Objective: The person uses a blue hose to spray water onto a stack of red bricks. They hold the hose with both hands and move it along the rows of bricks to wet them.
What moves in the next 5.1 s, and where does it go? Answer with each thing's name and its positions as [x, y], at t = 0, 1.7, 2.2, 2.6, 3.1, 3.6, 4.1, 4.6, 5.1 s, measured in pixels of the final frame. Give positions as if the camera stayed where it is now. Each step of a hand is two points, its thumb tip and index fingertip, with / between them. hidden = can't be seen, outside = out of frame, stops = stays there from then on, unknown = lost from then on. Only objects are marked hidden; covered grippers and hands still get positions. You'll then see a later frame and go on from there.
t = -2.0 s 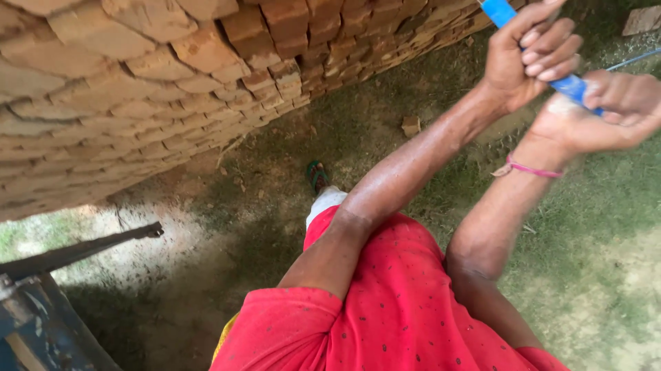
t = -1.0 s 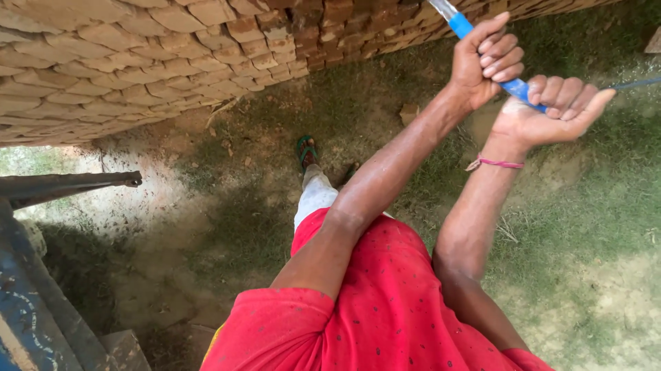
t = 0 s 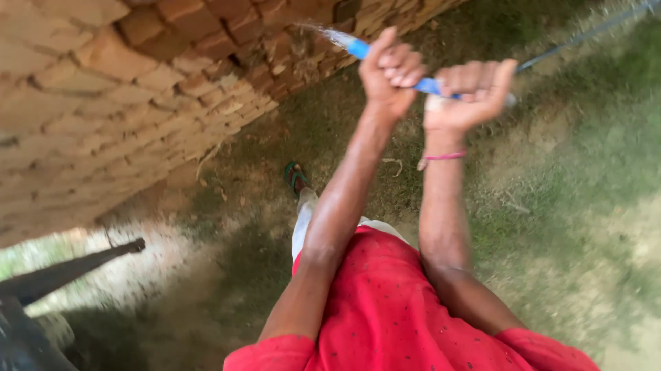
blue water hose: [429, 87] hidden outside [263, 28] [252, 49] [244, 58] [250, 58] [254, 57] [247, 55]

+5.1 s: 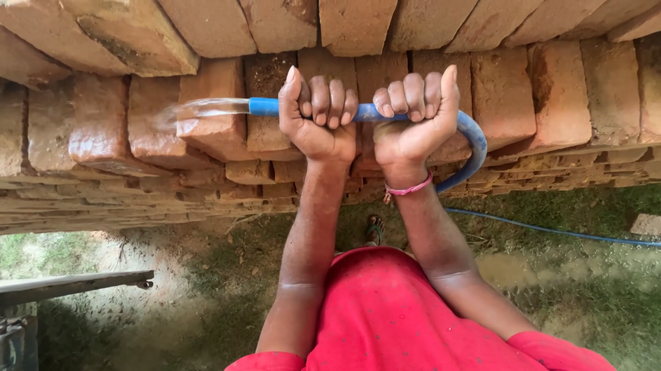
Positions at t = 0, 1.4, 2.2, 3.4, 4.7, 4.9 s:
left hand: [286, 73]/[303, 114] [291, 68]/[304, 109] [292, 65]/[304, 105] [303, 63]/[310, 100] [300, 61]/[312, 105] [301, 62]/[312, 105]
right hand: [461, 71]/[432, 112] [460, 71]/[433, 113] [464, 78]/[434, 116] [470, 73]/[439, 108] [475, 71]/[448, 102] [475, 74]/[446, 104]

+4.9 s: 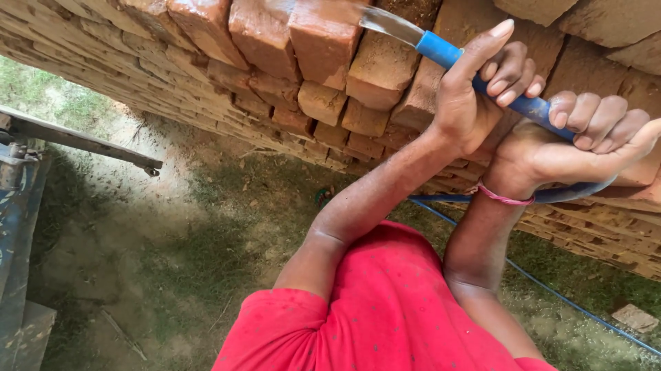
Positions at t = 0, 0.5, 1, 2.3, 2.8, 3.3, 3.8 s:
blue water hose: [535, 109] [540, 112] [542, 114] [530, 120] [530, 129] stops
left hand: [498, 27]/[473, 81] [500, 25]/[477, 81] [503, 37]/[483, 84] [495, 40]/[473, 91] [498, 51]/[476, 95] [496, 45]/[474, 91] [491, 42]/[470, 96]
right hand: outside/[606, 146] [659, 130]/[613, 150] [657, 126]/[613, 148] [650, 137]/[593, 150] [647, 144]/[587, 162] stops

